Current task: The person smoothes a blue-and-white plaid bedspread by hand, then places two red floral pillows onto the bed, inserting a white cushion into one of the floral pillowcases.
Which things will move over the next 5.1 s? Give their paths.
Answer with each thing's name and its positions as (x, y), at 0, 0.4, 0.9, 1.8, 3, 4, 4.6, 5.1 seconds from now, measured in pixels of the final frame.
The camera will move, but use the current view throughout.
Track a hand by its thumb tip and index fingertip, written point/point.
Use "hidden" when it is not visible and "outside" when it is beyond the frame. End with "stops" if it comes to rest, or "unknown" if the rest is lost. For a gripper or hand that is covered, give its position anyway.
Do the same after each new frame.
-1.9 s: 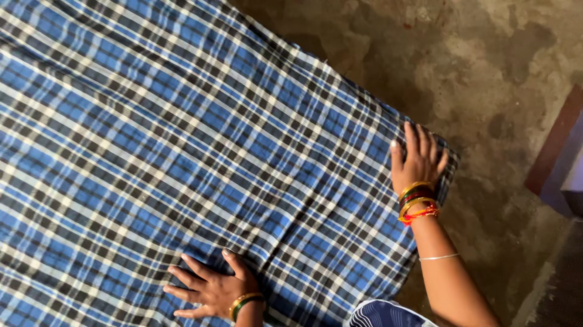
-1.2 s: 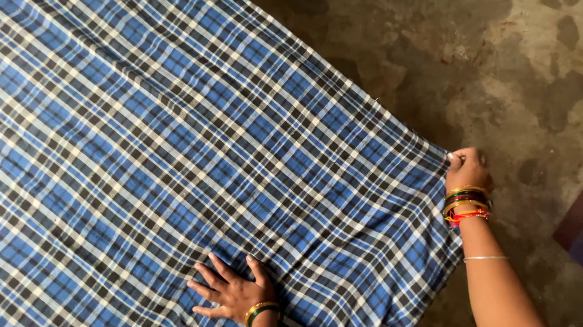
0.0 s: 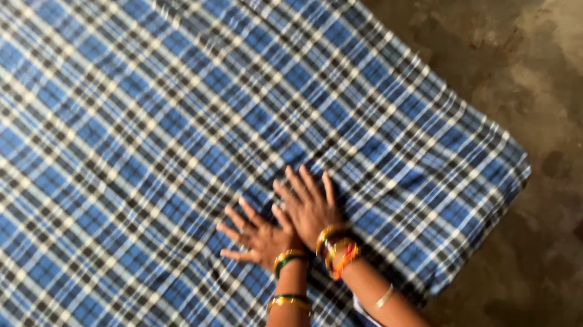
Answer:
blue plaid bedspread: (237, 163) (219, 218) (210, 256) (195, 308) (174, 304) outside outside outside
left hand: (274, 206)/(238, 199) (303, 209)/(266, 192) outside outside outside outside outside outside
right hand: (285, 210)/(278, 184) (302, 193)/(320, 162) (305, 251)/(317, 222) outside (182, 324)/(199, 298) outside outside outside

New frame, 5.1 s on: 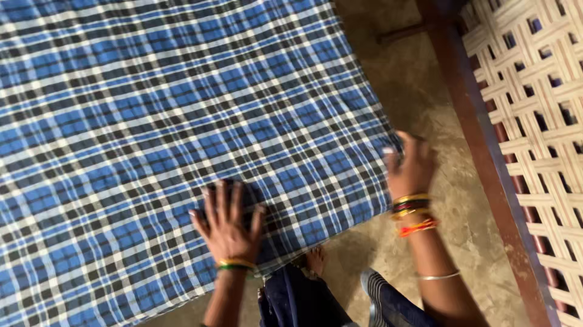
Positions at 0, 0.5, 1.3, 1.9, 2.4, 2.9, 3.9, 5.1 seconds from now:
blue plaid bedspread: (182, 141) (163, 164) (92, 158) (37, 185) outside outside outside outside
left hand: (262, 208)/(235, 182) (156, 200)/(118, 204) (159, 225)/(120, 227) (179, 246)/(142, 249) (49, 279)/(18, 281) outside outside outside
right hand: (388, 148)/(400, 134) (355, 156)/(369, 131) (245, 105)/(262, 76) (50, 137)/(45, 99) (84, 139)/(80, 104) (107, 142)/(103, 109) outside outside

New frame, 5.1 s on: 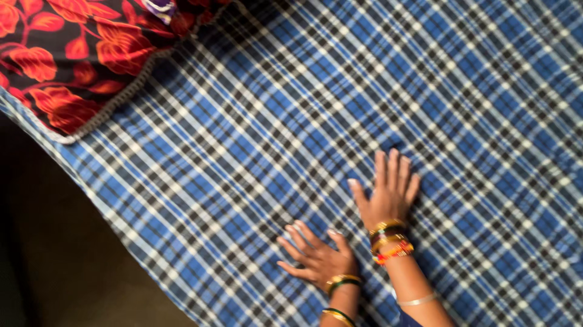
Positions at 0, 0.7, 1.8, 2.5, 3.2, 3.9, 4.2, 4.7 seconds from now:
blue plaid bedspread: (355, 163) (270, 114) (224, 79) stops
red floral pillow: (77, 55) (77, 55) (77, 55) (77, 55) (116, 64) (159, 61) (119, 52) (106, 57)
left hand: (329, 231)/(297, 223) (128, 146)/(97, 125) (108, 128)/(75, 113) (36, 131)/(15, 128) outside outside outside outside
right hand: (351, 180)/(382, 151) (332, 115)/(354, 97) (25, 1)/outside outside outside outside outside (17, 16)/outside

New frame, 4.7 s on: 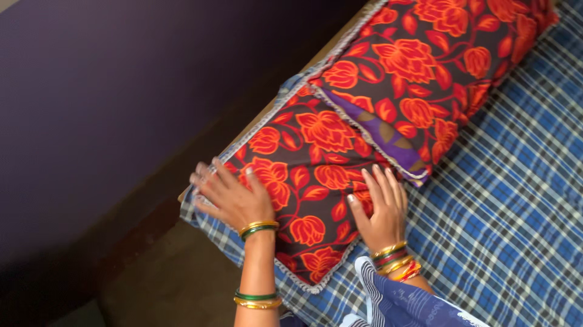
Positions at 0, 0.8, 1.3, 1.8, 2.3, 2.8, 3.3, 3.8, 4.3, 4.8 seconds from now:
red floral pillow: (296, 177) (300, 177) (303, 153) (318, 146) (326, 133) (341, 135) (376, 249) outside (329, 300) outside
red floral pillow: (428, 73) (443, 61) (487, 81) (535, 108) (554, 201) (537, 245) stops
left hand: (256, 169)/(227, 158) (337, 163)/(316, 127) (330, 163)/(314, 128) (330, 161)/(319, 129) (316, 155)/(305, 121) (304, 162)/(296, 140) (281, 100)/(295, 50) unknown
right hand: (347, 198)/(361, 168) (456, 114)/(435, 114) (538, 204)/(550, 213) (555, 225)/(549, 185) (485, 175)/(472, 191) (461, 108)/(459, 108) outside outside unknown

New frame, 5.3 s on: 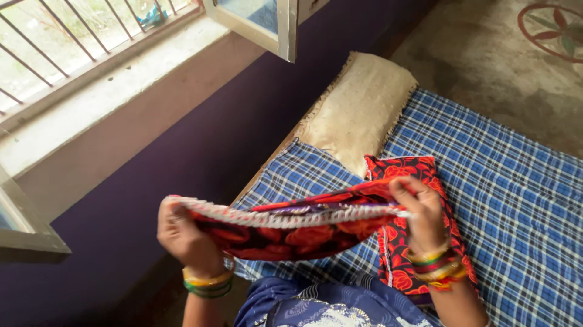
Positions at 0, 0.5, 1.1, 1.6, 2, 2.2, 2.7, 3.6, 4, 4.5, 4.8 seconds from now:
red floral pillow: (287, 229) (298, 217) (323, 216) (316, 212) (316, 195) (317, 191) (322, 160) (307, 168) (305, 173) (306, 179) (306, 178)
left hand: (172, 201)/(196, 207) (207, 182)/(224, 195) (291, 200)/(281, 198) (276, 147)/(265, 173) (297, 75)/(295, 99) (319, 77)/(318, 82) (295, 148)/(286, 147) (295, 195)/(274, 183) (271, 204)/(249, 205) (239, 222)/(233, 221) (234, 226)/(228, 228)
right hand: (395, 183)/(388, 182) (388, 193)/(383, 188) (377, 176)/(368, 177) (354, 223)/(362, 181) (372, 180)/(373, 168) (372, 157)/(374, 154) (355, 154)/(371, 151) (294, 203)/(284, 188) (329, 141)/(333, 129) (308, 121)/(314, 117) (312, 116)/(316, 114)

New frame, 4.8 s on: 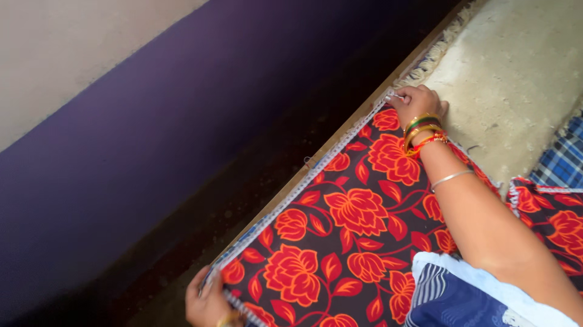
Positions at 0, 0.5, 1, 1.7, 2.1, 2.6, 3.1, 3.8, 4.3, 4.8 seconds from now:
red floral pillow: (351, 223) (360, 226) (364, 226) (361, 230) (360, 230) (352, 235) (356, 233) (362, 236) (357, 229) (366, 230)
left hand: (218, 273)/(210, 269) (314, 256)/(288, 233) (315, 263)/(283, 243) (310, 264)/(280, 243) (314, 276)/(282, 262) (326, 288)/(289, 272) (328, 290)/(293, 273) (325, 290)/(297, 276) (324, 292)/(296, 277) (331, 293)/(301, 280)
right hand: (390, 101)/(399, 99) (307, 232)/(296, 213) (403, 130)/(412, 103) (468, 197)/(481, 173) (362, 287)/(373, 254) (442, 238)/(458, 214) (332, 294)/(324, 269) (369, 246)/(385, 213) (416, 174)/(425, 144) (304, 270)/(294, 243)

